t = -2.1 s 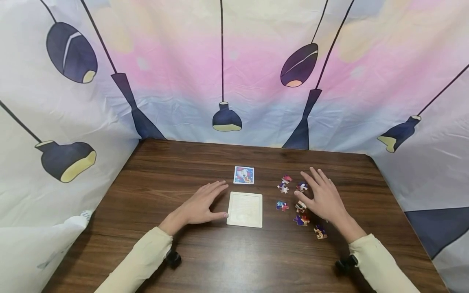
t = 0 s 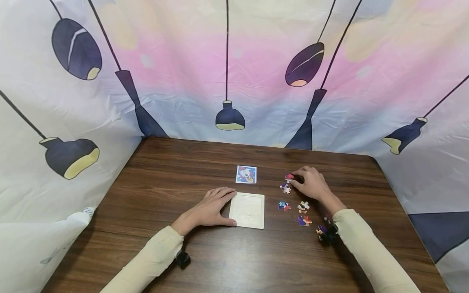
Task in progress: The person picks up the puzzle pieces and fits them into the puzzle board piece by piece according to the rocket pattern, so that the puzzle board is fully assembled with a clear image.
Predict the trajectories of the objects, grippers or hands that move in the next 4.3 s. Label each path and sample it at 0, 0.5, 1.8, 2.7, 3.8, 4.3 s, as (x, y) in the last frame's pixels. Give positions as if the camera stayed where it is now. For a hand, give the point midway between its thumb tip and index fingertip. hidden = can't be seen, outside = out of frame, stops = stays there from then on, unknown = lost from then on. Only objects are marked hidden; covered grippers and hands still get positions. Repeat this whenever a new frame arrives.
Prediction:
red and pink corner puzzle piece: (289, 177) (289, 178) (287, 173) (262, 188) (242, 197) (239, 198)
right hand: (287, 178) (286, 179) (284, 174) (258, 190) (239, 198) (235, 200)

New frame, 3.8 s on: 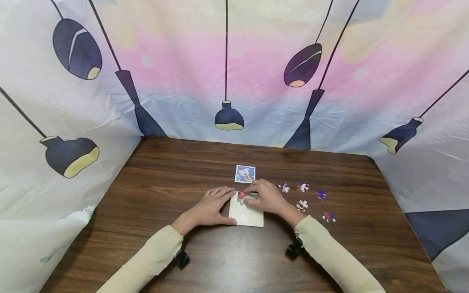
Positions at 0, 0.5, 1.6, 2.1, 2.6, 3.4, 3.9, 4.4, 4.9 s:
right hand: (238, 198) (234, 199) (238, 197) (255, 190) (278, 183) (293, 182) (299, 182) (301, 186) (300, 188)

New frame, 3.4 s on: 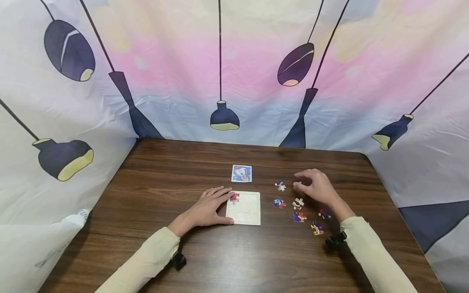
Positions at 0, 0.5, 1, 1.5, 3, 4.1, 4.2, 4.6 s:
white, red and navy edge puzzle piece: (299, 184) (299, 184) (299, 185) (299, 185) (299, 185) (281, 182) (275, 183) (263, 186)
right hand: (289, 180) (294, 180) (296, 184) (296, 186) (297, 187) (279, 184) (273, 185) (260, 188)

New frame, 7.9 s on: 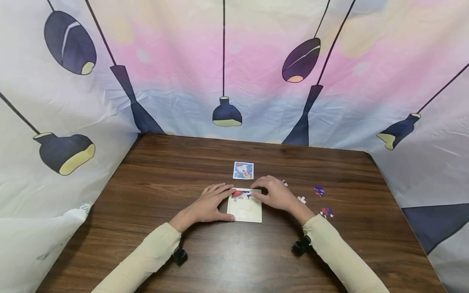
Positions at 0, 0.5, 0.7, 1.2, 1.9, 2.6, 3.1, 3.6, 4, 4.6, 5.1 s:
dark purple corner puzzle piece: (319, 190) (319, 190) (319, 190) (319, 190) (319, 191) (319, 190) (319, 188) (312, 185) (302, 185) (283, 185) (266, 188)
right hand: (246, 191) (271, 186) (287, 185) (312, 184) (319, 189) (318, 192) (318, 189) (310, 186) (300, 186) (280, 185) (264, 188)

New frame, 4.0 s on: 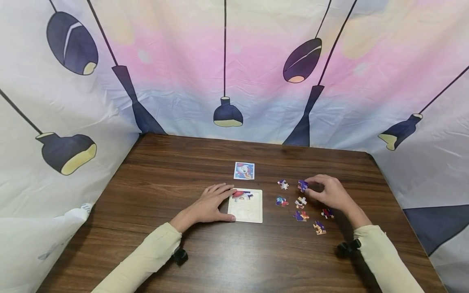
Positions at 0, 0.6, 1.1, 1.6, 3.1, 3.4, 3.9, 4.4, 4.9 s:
dark purple corner puzzle piece: (303, 186) (284, 185) (267, 188) (257, 194) stops
right hand: (301, 187) (281, 186) (264, 189) (253, 195) (248, 197) stops

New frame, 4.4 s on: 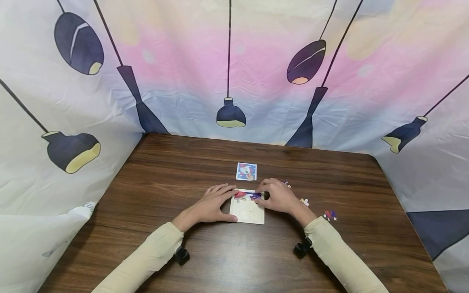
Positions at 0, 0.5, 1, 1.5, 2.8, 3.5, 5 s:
right hand: (249, 198) (250, 198) (250, 197) (266, 186) (283, 183) stops

